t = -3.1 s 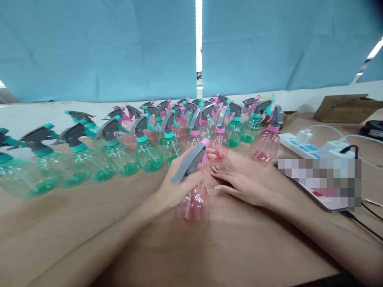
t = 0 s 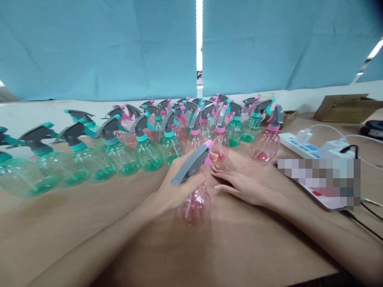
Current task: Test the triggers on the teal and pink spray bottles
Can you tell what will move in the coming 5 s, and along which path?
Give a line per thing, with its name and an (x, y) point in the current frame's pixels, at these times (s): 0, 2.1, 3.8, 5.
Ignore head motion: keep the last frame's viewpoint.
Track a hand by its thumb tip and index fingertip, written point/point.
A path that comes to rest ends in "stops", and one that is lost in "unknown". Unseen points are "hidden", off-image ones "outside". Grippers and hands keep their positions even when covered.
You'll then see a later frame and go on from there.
pink spray bottle with grey head: (193, 190) (195, 187) (255, 168) (248, 131)
left hand: (204, 174)/(204, 172) (199, 172)/(199, 171) (235, 179)/(227, 153) (222, 187)/(229, 189)
right hand: (217, 189)/(209, 173) (217, 189)/(210, 173) (230, 189)/(223, 165) (236, 143)/(242, 133)

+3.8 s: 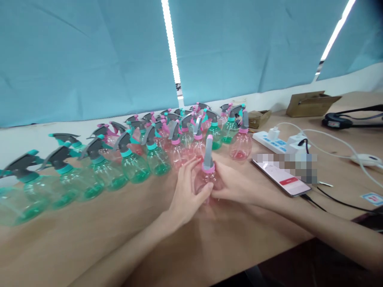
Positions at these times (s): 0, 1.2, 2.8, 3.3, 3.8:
pink spray bottle with grey head: (208, 175) (219, 139) (215, 139) stops
pink spray bottle with grey head: (242, 139) (242, 139) (248, 142) (218, 179) (190, 198)
left hand: (208, 183)/(201, 161) (204, 190)/(210, 191) (204, 191)/(209, 188) (205, 187)/(200, 171) (200, 182)/(199, 165)
right hand: (205, 192)/(199, 172) (216, 148)/(220, 139) (243, 149)/(250, 141) (213, 197)/(218, 172) (176, 232)/(184, 188)

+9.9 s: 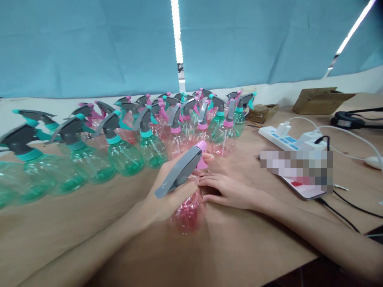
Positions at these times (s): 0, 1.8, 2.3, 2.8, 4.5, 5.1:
right hand: (202, 202)/(194, 187) (203, 201)/(193, 183) (203, 199)/(194, 185) (202, 198)/(196, 185) (216, 170)/(211, 170) (212, 172)/(210, 172)

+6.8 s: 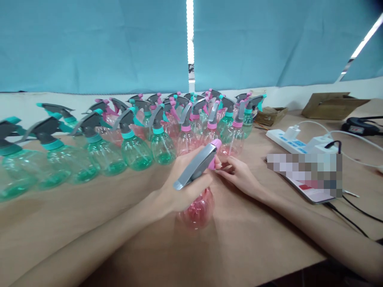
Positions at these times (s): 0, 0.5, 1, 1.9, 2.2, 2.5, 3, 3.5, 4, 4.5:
pink spray bottle with grey head: (196, 193) (200, 189) (199, 190) (235, 182) (253, 177) (264, 151) (262, 133) (261, 129) (260, 128) (260, 134)
left hand: (209, 177)/(219, 172) (205, 173)/(202, 172) (208, 172)/(212, 167) (253, 155)/(248, 143) (270, 166)/(261, 142) (224, 186)/(234, 174) (223, 183)/(233, 176) (222, 181)/(230, 174) stops
right hand: (218, 171)/(218, 168) (217, 170)/(217, 166) (217, 166)/(214, 169) (224, 213)/(228, 171) (240, 202)/(240, 166) (257, 164)/(262, 146) (256, 143)/(259, 132) (254, 141)/(256, 124) (254, 139)/(254, 121) (263, 139)/(278, 117)

